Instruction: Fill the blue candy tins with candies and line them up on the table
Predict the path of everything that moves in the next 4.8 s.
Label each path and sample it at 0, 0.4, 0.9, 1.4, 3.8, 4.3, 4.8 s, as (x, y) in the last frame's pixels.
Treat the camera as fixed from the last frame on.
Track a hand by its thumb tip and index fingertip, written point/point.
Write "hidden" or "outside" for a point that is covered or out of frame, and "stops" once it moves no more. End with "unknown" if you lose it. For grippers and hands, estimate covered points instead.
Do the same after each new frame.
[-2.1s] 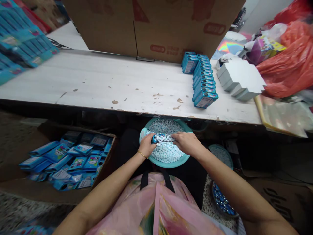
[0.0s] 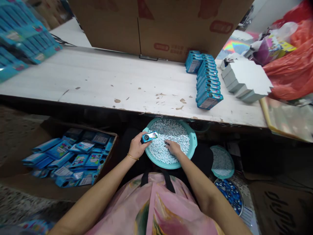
blue candy tin: (150, 136) (152, 137) (160, 140) (160, 138) (185, 93) stops
long metal scoop: (166, 144) (172, 141) (168, 141) (170, 131) (175, 139) (180, 152) (179, 146)
left hand: (151, 141)/(148, 134) (153, 141)/(151, 133) (160, 145)/(159, 137) (161, 144)/(159, 134) unknown
right hand: (169, 146)/(166, 143) (180, 146)/(176, 140) (174, 145)/(173, 143) (178, 140)/(178, 132) (177, 149)/(178, 142) (187, 157)/(185, 153) unknown

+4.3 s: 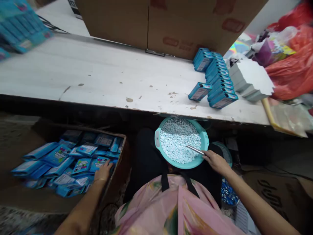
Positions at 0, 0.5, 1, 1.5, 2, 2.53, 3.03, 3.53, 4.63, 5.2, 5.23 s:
blue candy tin: hidden (137, 147) (173, 135) (180, 138) (170, 134) (170, 135) (176, 138) (166, 134) (176, 138) (166, 136) (166, 136)
long metal scoop: (196, 150) (196, 144) (197, 138) (196, 139) (194, 138) (192, 138) (194, 139) (181, 143) (194, 139) (184, 145) (185, 144)

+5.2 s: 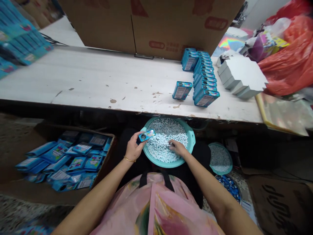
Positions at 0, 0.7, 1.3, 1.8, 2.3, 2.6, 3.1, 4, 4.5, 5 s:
blue candy tin: (146, 136) (159, 140) (170, 113) (178, 100) stops
blue candy tin: hidden hidden hidden hidden (95, 146) (99, 158) (117, 162) (157, 140) (160, 140) (146, 133)
long metal scoop: (169, 144) (168, 141) (165, 105) (169, 127) (172, 144) (168, 148) (169, 146) (173, 141) (171, 141) (171, 140)
left hand: (146, 140)/(144, 133) (156, 144)/(157, 136) (125, 130)/(117, 121) unknown
right hand: (170, 148)/(168, 143) (177, 144)/(176, 143) (172, 113)/(170, 102) unknown

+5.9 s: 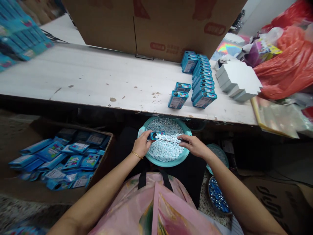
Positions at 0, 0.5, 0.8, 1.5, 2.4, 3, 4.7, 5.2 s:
blue candy tin: (156, 136) (156, 136) (146, 132) (155, 137) (147, 135) (155, 138) (180, 108) (180, 108)
long metal scoop: (169, 138) (177, 138) (174, 138) (166, 138) (163, 145) (165, 139) (188, 105) hidden
left hand: (153, 139)/(153, 131) (152, 140)/(152, 132) (144, 137)/(141, 129) (152, 141)/(153, 133) (144, 139)/(143, 131) (152, 142)/(153, 134) (107, 130)/(101, 125) (103, 160)/(97, 157)
right hand: (180, 144)/(177, 139) (185, 143)/(184, 140) unknown

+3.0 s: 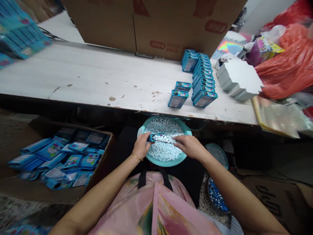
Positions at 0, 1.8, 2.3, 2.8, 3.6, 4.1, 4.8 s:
blue candy tin: (156, 138) (179, 108) stops
blue candy tin: hidden hidden hidden (106, 143) (114, 153) (117, 151) (126, 143)
long metal scoop: (165, 139) (188, 105) hidden hidden (175, 145) (173, 144) (165, 143)
left hand: (152, 142)/(153, 133) (107, 130)/(101, 124) (103, 159)/(97, 156) (109, 147)/(105, 145) (110, 153)/(113, 147) (117, 153)/(119, 140) (126, 150)/(124, 138)
right hand: (176, 144)/(173, 140) (191, 116)/(190, 106) unknown

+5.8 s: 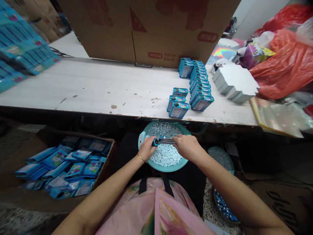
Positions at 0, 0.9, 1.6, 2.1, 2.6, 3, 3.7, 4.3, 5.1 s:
blue candy tin: (159, 141) (140, 152) (138, 169) (142, 159) (135, 152) (137, 143) (161, 142) (147, 139) (157, 143)
long metal scoop: (168, 141) hidden hidden hidden (164, 158) (161, 143) (167, 141) (163, 148) (165, 143)
left hand: (155, 146)/(158, 138) (144, 161)/(138, 149) (149, 173)/(141, 162) (148, 170)/(139, 156) (137, 161)/(133, 152) (137, 148)/(134, 140) (157, 147)/(158, 138) (146, 144)/(144, 137) (154, 147)/(155, 139)

